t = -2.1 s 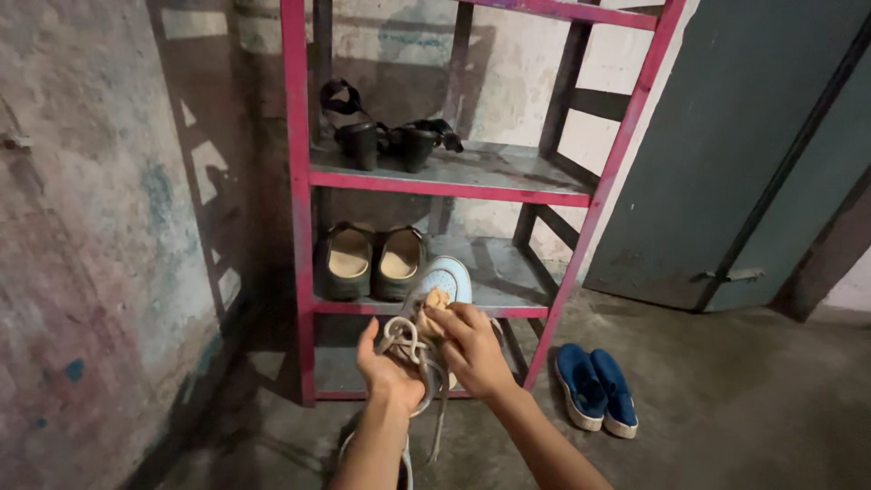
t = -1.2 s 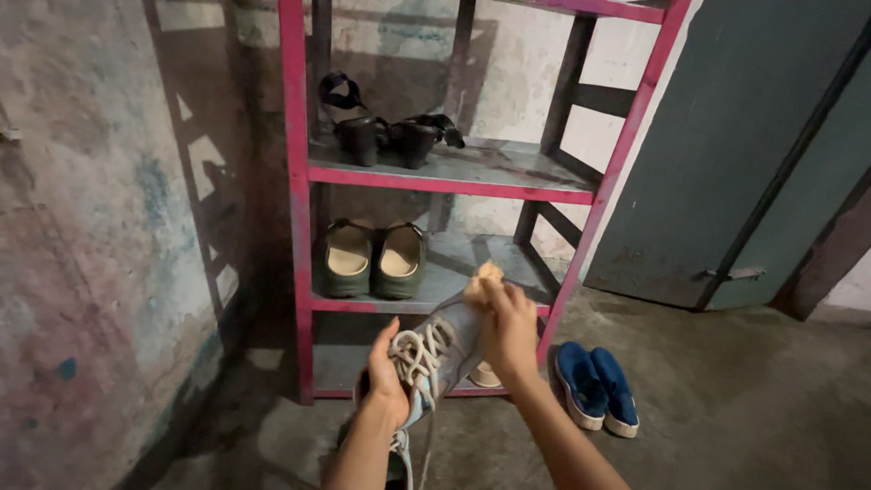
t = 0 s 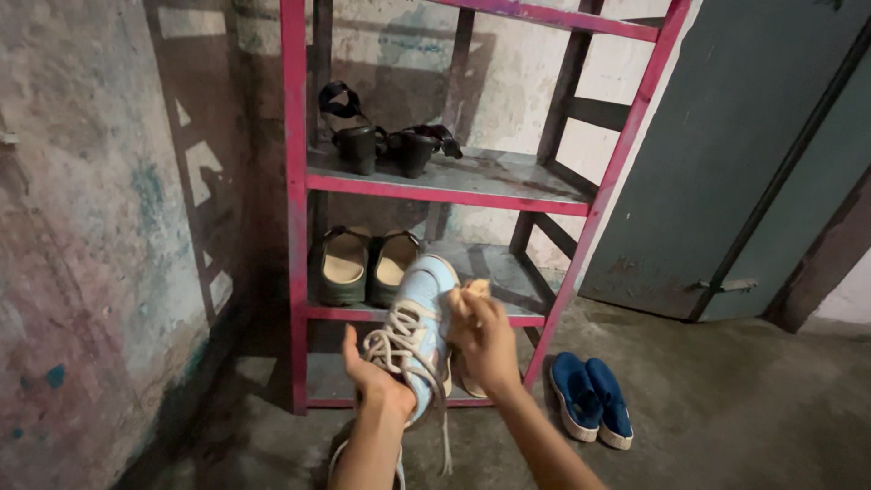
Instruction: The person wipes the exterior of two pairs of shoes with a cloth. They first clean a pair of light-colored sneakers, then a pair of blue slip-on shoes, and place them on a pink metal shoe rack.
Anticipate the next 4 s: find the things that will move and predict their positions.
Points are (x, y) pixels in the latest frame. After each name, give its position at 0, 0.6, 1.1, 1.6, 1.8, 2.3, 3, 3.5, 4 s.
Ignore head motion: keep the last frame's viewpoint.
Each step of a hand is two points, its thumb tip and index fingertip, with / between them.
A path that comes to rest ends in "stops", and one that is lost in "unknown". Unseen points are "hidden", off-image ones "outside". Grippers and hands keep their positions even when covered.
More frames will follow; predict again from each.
light blue lace-up sneaker: (412, 331) (396, 329) (395, 326) (387, 318) (397, 321) (377, 330) (399, 318) (409, 313) (425, 321)
tan cleaning cloth: (471, 295) (441, 336) (436, 326) (432, 337) (442, 328) (431, 383) (440, 308) (433, 306) (444, 298)
left hand: (345, 329)/(395, 317) (336, 338)/(377, 321) (329, 339)/(369, 318) (325, 337)/(364, 316) (337, 339)/(375, 316) (322, 350)/(356, 324) (343, 334)/(382, 309) (356, 314)/(399, 304) (380, 303)/(422, 311)
right hand: (462, 331)/(465, 296) (451, 347)/(445, 317) (438, 352)/(432, 323) (438, 348)/(434, 318) (445, 338)/(446, 312) (428, 380)/(420, 360) (441, 330)/(443, 303) (439, 332)/(430, 308) (448, 309)/(454, 290)

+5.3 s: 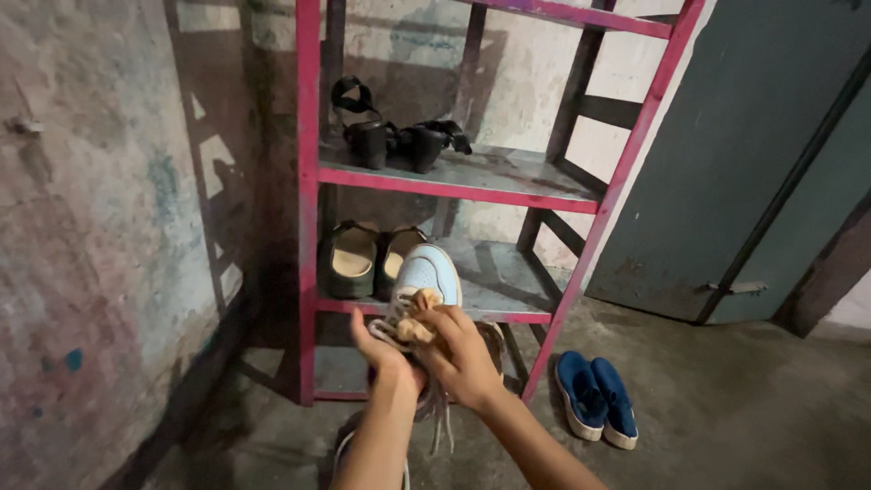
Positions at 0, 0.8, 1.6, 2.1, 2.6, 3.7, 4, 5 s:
light blue lace-up sneaker: (416, 306) (403, 335) (419, 372) (412, 381) (418, 399) (417, 404) (420, 389) (423, 399)
tan cleaning cloth: (418, 316) (450, 344) (464, 329) (435, 363) (460, 337) (424, 343) (406, 344) (403, 332)
left hand: (355, 309)/(403, 295) (342, 345)/(383, 324) (364, 357)/(405, 354) (358, 367)/(396, 364) (374, 373)/(410, 380) (372, 365)/(417, 372) (360, 361)/(412, 356) (380, 345)/(421, 340)
right hand: (427, 349)/(423, 317) (448, 365)/(445, 335) (462, 345)/(473, 311) (436, 403)/(425, 381) (452, 365)/(443, 349) (432, 380)/(415, 343) (413, 382)/(403, 344) (409, 357)/(392, 341)

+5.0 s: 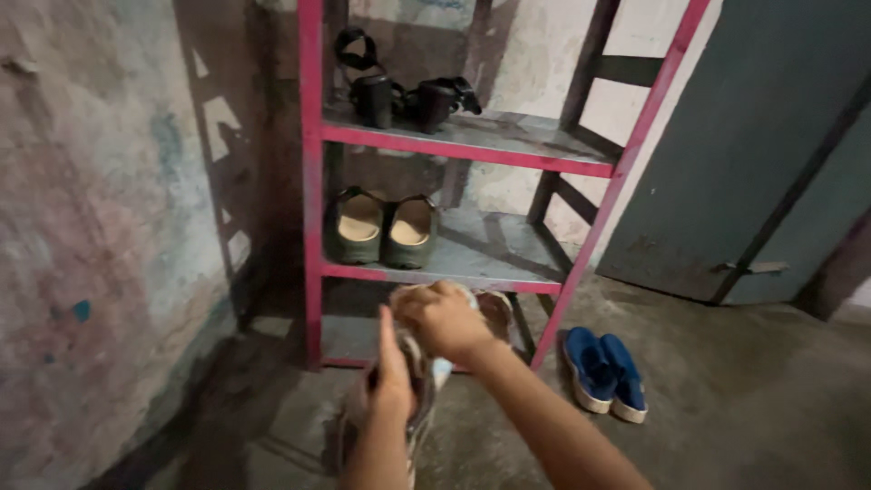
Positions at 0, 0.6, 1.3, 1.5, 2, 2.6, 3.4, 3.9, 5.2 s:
light blue lace-up sneaker: (425, 367) (420, 370) (439, 308) (434, 293) (399, 275) (420, 269) (449, 276) (422, 309) (407, 311)
tan cleaning cloth: (406, 299) (388, 303) (478, 234) (477, 255) (432, 311) (463, 300) (499, 270) (464, 267) (433, 273)
left hand: (381, 312)/(424, 309) (376, 312)/(419, 311) (386, 271)/(438, 292) (372, 277)/(423, 280) (338, 273)/(382, 257) (364, 271)/(402, 253) (421, 261)/(442, 268) (480, 336)/(477, 298) (464, 331)/(461, 300)
right hand: (411, 325)/(394, 309) (402, 332)/(386, 311) (483, 273)/(474, 237) (476, 279)/(474, 249) (436, 313)/(438, 293) (462, 290)/(465, 288) (498, 269)/(505, 260) (472, 273)/(471, 253) (435, 298)/(424, 276)

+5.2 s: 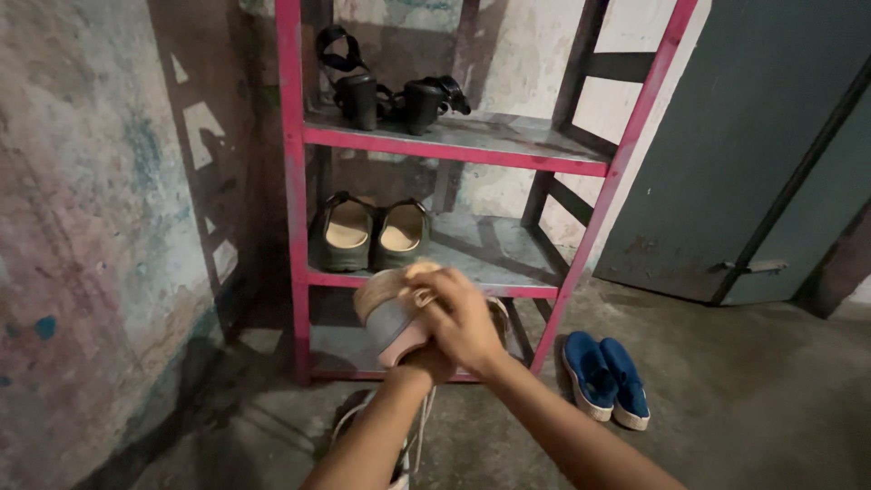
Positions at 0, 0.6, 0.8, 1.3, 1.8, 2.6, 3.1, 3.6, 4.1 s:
light blue lace-up sneaker: (401, 320) (417, 316) (428, 321) (457, 323) (475, 348) (439, 440) (445, 451) (445, 445) (453, 445)
light blue lace-up sneaker: (381, 442) (381, 442) (381, 442) (381, 442) (381, 442) (371, 406) (382, 425) (388, 433) (400, 430)
tan cleaning cloth: (421, 280) (484, 290) (517, 299) (497, 385) (516, 392) (483, 459) (505, 462) (543, 461) (543, 461)
left hand: (461, 340)/(457, 307) (458, 337)/(456, 335) (453, 315)/(448, 323) (428, 310)/(441, 306) (454, 321)/(474, 338) (382, 397)/(372, 405) (383, 454)/(360, 449) outside/(359, 459) (384, 475)/(368, 436)
right hand: (427, 306)/(414, 284) (491, 299)/(487, 283) (525, 296)/(519, 291) (473, 319)/(465, 345) (490, 333)/(490, 346) (456, 418)/(449, 427) (489, 438)/(494, 435) (458, 460)/(459, 442) (474, 468)/(464, 436)

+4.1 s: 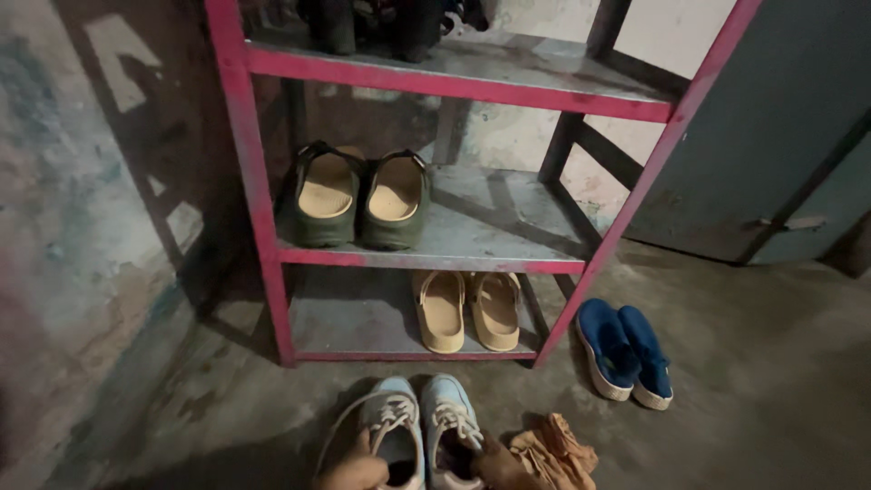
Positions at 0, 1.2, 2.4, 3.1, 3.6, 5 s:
light blue lace-up sneaker: (453, 433) (542, 220) (528, 206) (537, 213) stops
light blue lace-up sneaker: (393, 433) (489, 209) (479, 203) (481, 212) stops
tan cleaning cloth: (554, 455) (554, 455) (554, 455) (554, 455) (544, 469) outside
dark blue slip-on shoe: (606, 348) (606, 348) (606, 348) (606, 348) (606, 348) (612, 405)
left hand: (377, 469)/(359, 423) (472, 233)/(441, 195) (469, 178)/(433, 185) (517, 304)/(511, 284) (618, 382)/(614, 367) (624, 453)/(613, 433)
right hand: (477, 463)/(466, 425) (567, 229)/(573, 202) (560, 194)/(549, 201) (570, 417)/(560, 381) outside/(558, 466) outside

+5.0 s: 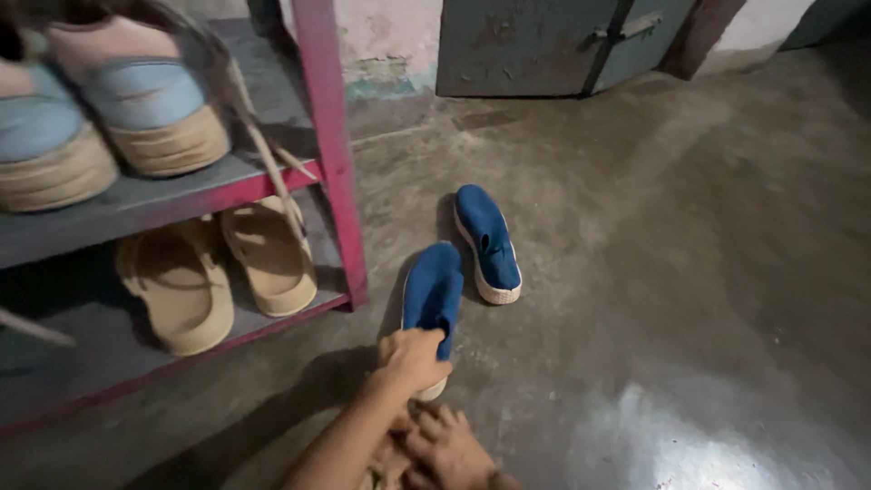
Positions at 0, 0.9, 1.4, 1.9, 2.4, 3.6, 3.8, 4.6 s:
tan cleaning cloth: (395, 460) outside outside outside (213, 445) outside outside outside
dark blue slip-on shoe: (430, 313) (284, 457) (259, 466) (257, 447) (164, 358) outside outside outside
left hand: (447, 365)/(437, 343) outside (271, 479)/(294, 474) outside/(265, 484) (108, 416)/(146, 375) outside outside outside
right hand: (415, 473)/(403, 435) outside outside outside (143, 449)/(186, 437) outside outside outside

